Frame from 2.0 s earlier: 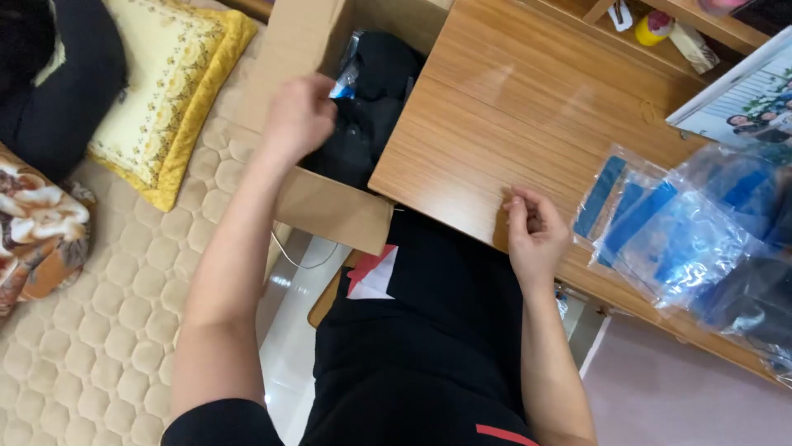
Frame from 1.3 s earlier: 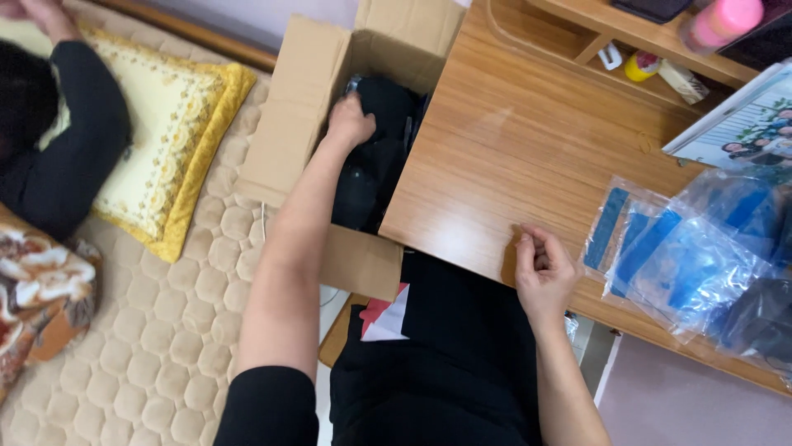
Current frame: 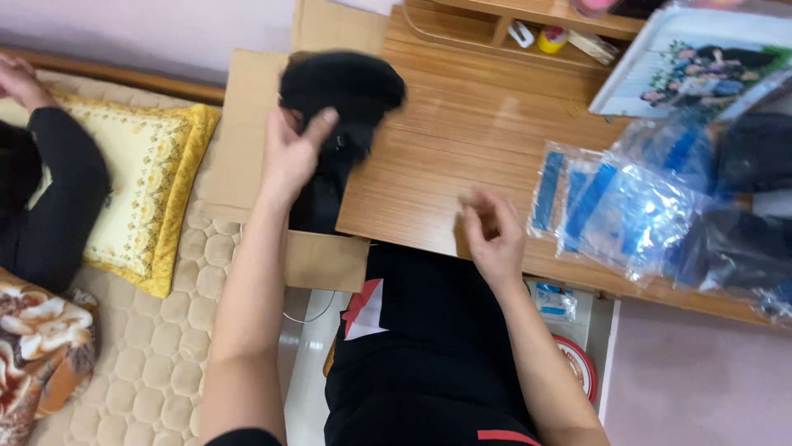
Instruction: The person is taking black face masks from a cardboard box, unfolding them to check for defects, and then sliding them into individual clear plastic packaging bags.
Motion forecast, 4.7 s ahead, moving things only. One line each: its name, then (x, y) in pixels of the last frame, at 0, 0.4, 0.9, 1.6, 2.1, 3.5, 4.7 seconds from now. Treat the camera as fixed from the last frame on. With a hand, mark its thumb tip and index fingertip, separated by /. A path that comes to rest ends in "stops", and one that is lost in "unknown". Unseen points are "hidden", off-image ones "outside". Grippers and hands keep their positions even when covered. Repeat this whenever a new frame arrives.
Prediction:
stack of black face masks: (340, 93) (480, 219) (482, 224) (475, 209) (467, 187) (388, 175) (443, 173)
black face mask: hidden hidden hidden hidden hidden (537, 173) (509, 195)
left hand: (347, 110)/(318, 91) (467, 244)/(486, 197) (474, 241)/(495, 206) (444, 207)/(449, 198) (462, 218)/(452, 190) (387, 207)/(385, 193) (442, 203)/(429, 180)
right hand: (469, 207)/(473, 191) (476, 242)/(521, 185) (477, 245)/(502, 213) (494, 230)/(510, 222) (483, 200)/(527, 175) (551, 182)/(559, 181) (526, 197)/(537, 183)

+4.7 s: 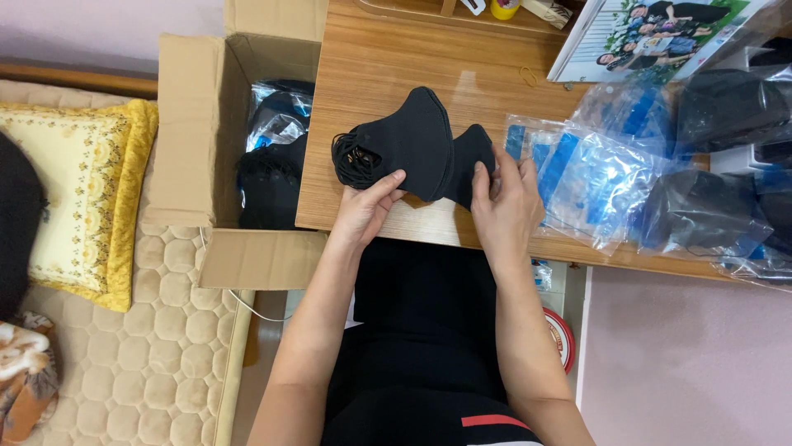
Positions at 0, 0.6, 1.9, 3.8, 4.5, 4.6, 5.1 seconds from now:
stack of black face masks: (402, 146) (397, 147) (364, 134) (391, 137) (392, 143) (392, 143) (384, 143)
black face mask: (468, 164) (470, 136) (470, 136) hidden hidden hidden hidden
left hand: (403, 177)/(389, 154) (405, 178)/(393, 155) (369, 165)/(359, 150) (396, 176)/(385, 148) (401, 182)/(388, 166) (400, 182)/(387, 166) (401, 180)/(388, 156)
right hand: (484, 164)/(495, 149) (440, 151)/(448, 128) (493, 163)/(498, 157) (676, 399)/(621, 393) (433, 146)/(441, 114) (431, 150)/(437, 118) (428, 159)/(425, 150)

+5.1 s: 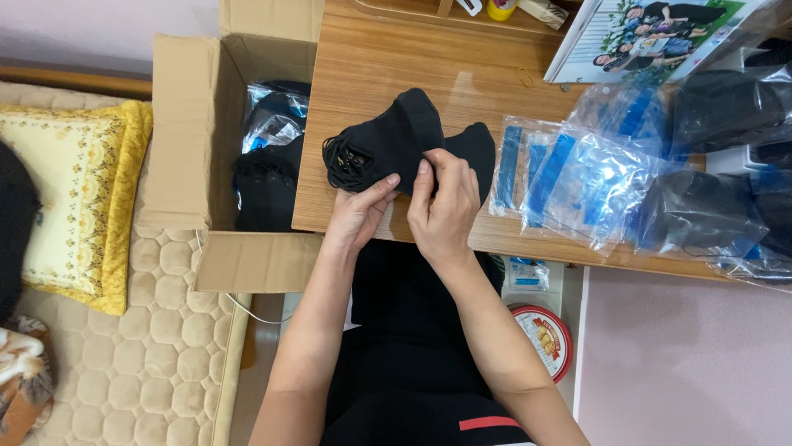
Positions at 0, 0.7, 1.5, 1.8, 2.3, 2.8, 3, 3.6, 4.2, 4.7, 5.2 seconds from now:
stack of black face masks: (381, 146) (368, 139) (392, 145) (397, 148) (389, 145) (384, 149) (390, 139) (365, 139) (386, 146) stops
black face mask: (396, 142) (479, 147) (471, 156) (472, 146) (472, 146) (472, 146) (472, 146) hidden hidden hidden hidden
black face mask: hidden hidden hidden hidden (400, 144) (398, 146) (391, 159) (461, 161) (465, 156) (468, 144) (468, 144)
left hand: (399, 183)/(385, 159) (372, 169)/(366, 162) (395, 177)/(381, 151) (402, 181)/(387, 158) (399, 184)/(383, 165) (399, 186)/(383, 163) (389, 186)/(374, 168) (367, 174)/(361, 157) (391, 181)/(375, 157) stops
right hand: (425, 162)/(423, 153) (506, 160)/(513, 154) (469, 177)/(472, 167) (462, 163)/(458, 145) (420, 175)/(428, 148) (427, 174)/(425, 162) (436, 185)/(428, 177) (487, 174)/(498, 160) (481, 170)/(493, 146) (427, 176)/(433, 147) (424, 182)/(434, 148)

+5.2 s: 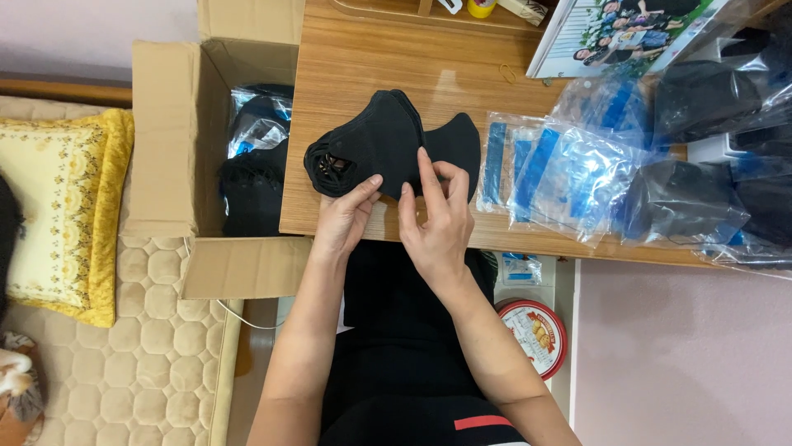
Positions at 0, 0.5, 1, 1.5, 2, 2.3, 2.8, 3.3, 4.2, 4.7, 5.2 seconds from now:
stack of black face masks: (371, 146) (367, 148) (362, 136) (347, 143) (364, 147) (370, 147) (371, 151) (371, 148) (368, 137) (343, 143) (359, 149)
black face mask: hidden (372, 147) (363, 155) (443, 158) (447, 149) (447, 149) (447, 149) (447, 149) (447, 149) (447, 149) hidden
black face mask: hidden hidden hidden hidden hidden hidden hidden hidden (360, 159) (445, 154) (442, 167)
left hand: (378, 185)/(360, 161) (381, 185)/(363, 162) (362, 190)/(347, 168) (349, 177)/(342, 162) (365, 181)/(357, 164) (372, 182)/(360, 160) (380, 179)/(362, 155) (380, 182)/(363, 164) (370, 183)/(356, 163) (348, 178)/(343, 163) (364, 185)/(353, 161)
right hand: (410, 184)/(419, 150) (405, 173)/(410, 164) (420, 190)/(428, 179) (470, 170)/(478, 157) (439, 174)/(453, 142) (424, 185)/(436, 155) (433, 182)/(440, 152) (401, 169)/(421, 127) (409, 185)/(393, 174) (479, 170)/(482, 165) (469, 179)/(483, 156)

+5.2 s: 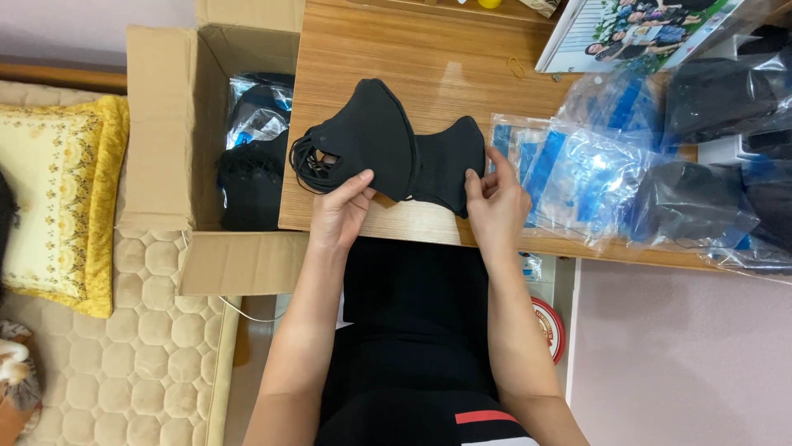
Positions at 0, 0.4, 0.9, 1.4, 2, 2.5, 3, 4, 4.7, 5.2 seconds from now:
black face mask: hidden hidden hidden (365, 145) (377, 150) (407, 207) (447, 164) (442, 152) stops
black face mask: hidden hidden hidden hidden hidden hidden hidden hidden (358, 147) (357, 177)
left hand: (366, 179)/(356, 154) (374, 182)/(357, 153) (382, 181)/(363, 153) (383, 181)/(364, 156) (385, 183)/(369, 154) (364, 174)/(350, 160) (352, 175)/(346, 161) (376, 182)/(360, 156) (374, 182)/(357, 151) (364, 182)/(353, 162)
right hand: (473, 175)/(488, 152) (469, 174)/(467, 159) (426, 164)/(430, 133) (385, 184)/(399, 149) (405, 173)/(401, 160) (451, 220)/(458, 203) (475, 179)/(486, 160) (430, 164)/(432, 131) (390, 179)/(385, 159) (409, 197)/(383, 185)

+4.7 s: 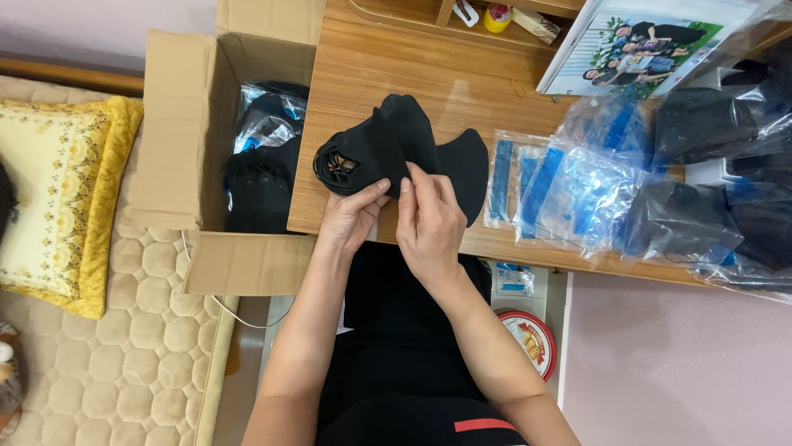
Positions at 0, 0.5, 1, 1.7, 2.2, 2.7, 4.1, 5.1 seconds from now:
stack of black face masks: (377, 149) (378, 139) (360, 144) (385, 154) (387, 157) (385, 156) (360, 146) (387, 156)
black face mask: (381, 151) (382, 178) (459, 162) (463, 172) (474, 153) (474, 153) (474, 153) hidden
left hand: (386, 187)/(370, 157) (374, 188)/(365, 168) (357, 180)/(353, 163) (385, 190)/(373, 163) (392, 191)/(378, 165) (396, 189)/(380, 164) (360, 180)/(354, 164) (390, 191)/(375, 164)
right hand: (408, 183)/(404, 164) (428, 200)/(406, 186) (493, 178)/(493, 171) (485, 184)/(486, 169) (443, 173)/(447, 142) (430, 179)/(442, 141) (484, 179)/(490, 170) (474, 174)/(474, 153)

